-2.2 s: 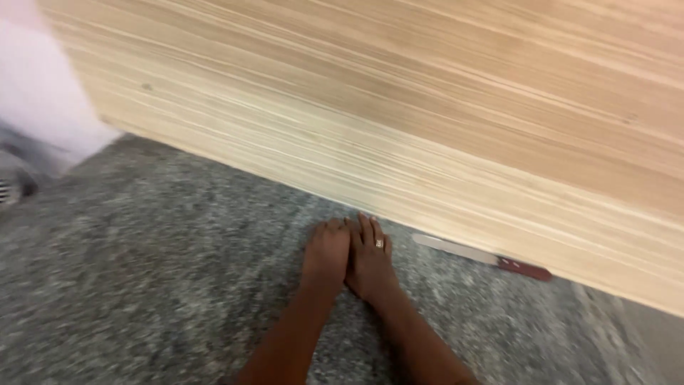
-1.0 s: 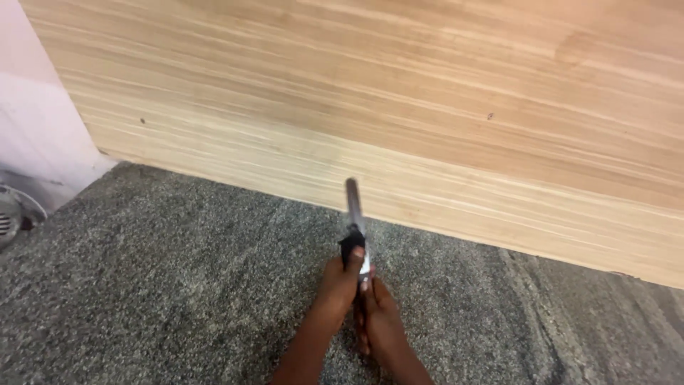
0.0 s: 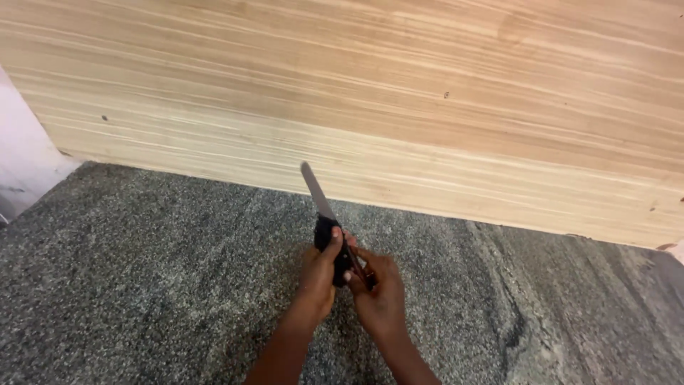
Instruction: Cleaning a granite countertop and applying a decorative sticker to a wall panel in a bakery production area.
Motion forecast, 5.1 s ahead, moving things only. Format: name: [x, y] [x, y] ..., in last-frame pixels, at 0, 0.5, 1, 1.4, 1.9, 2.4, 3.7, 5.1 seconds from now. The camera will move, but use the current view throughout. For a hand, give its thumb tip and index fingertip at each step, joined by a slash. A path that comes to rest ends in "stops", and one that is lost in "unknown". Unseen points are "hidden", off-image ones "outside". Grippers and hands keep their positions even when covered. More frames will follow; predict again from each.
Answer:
palette knife with brown wooden handle: [336, 228] [338, 236] [485, 34] outside hidden hidden hidden hidden
small black cleaning cloth: [329, 244] [302, 202] [316, 31] outside outside outside [325, 314] [265, 377]
left hand: [333, 230]/[348, 235] [318, 199]/[321, 197] [336, 14]/[344, 31] outside outside outside [318, 326]/[310, 287] [259, 376]/[272, 338]
right hand: [345, 272]/[356, 248] [355, 267]/[357, 250] [447, 50]/[432, 28] outside outside outside [329, 321]/[324, 292] [261, 376]/[264, 336]

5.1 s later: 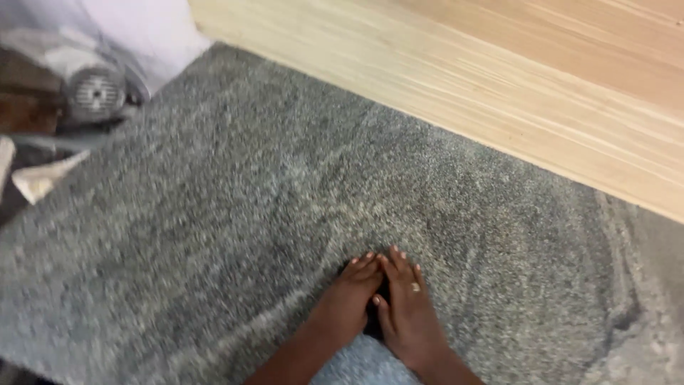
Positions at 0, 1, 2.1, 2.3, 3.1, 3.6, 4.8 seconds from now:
small black cleaning cloth: [376, 299] [317, 111] [224, 66] [194, 106] [243, 294] hidden [290, 215]
left hand: [366, 295]/[383, 264] [301, 105]/[296, 105] [212, 71]/[214, 64] [177, 115]/[186, 105] [228, 267]/[229, 256] [42, 360]/[39, 330] [290, 198]/[296, 191]
right hand: [377, 299]/[383, 261] [312, 111]/[333, 112] [221, 74]/[214, 59] [188, 112]/[197, 100] [232, 278]/[232, 231] [23, 361]/[19, 312] [281, 218]/[301, 180]

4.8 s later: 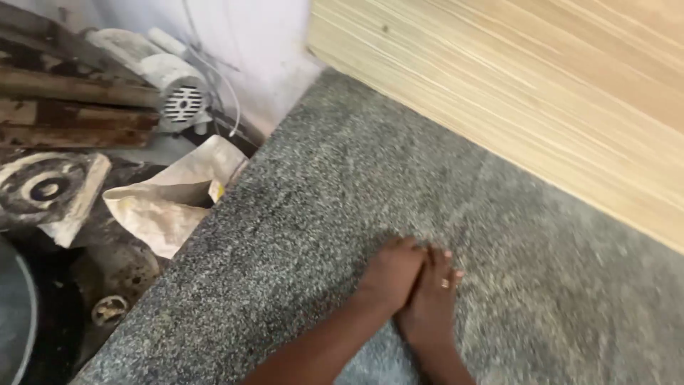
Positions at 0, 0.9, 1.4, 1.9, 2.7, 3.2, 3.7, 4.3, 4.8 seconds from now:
small black cleaning cloth: [411, 287] hidden hidden [509, 324] [446, 315] [575, 357] hidden hidden outside
left hand: [411, 266]/[416, 257] outside [430, 292]/[435, 275] [501, 329]/[498, 316] [430, 313]/[433, 302] [562, 346]/[567, 323] outside [554, 334]/[546, 335] outside/[643, 340]
right hand: [400, 287]/[428, 250] outside/[507, 382] [421, 316]/[450, 260] [494, 329]/[517, 302] [446, 324]/[451, 280] [573, 362]/[581, 319] outside [577, 365]/[582, 331] outside

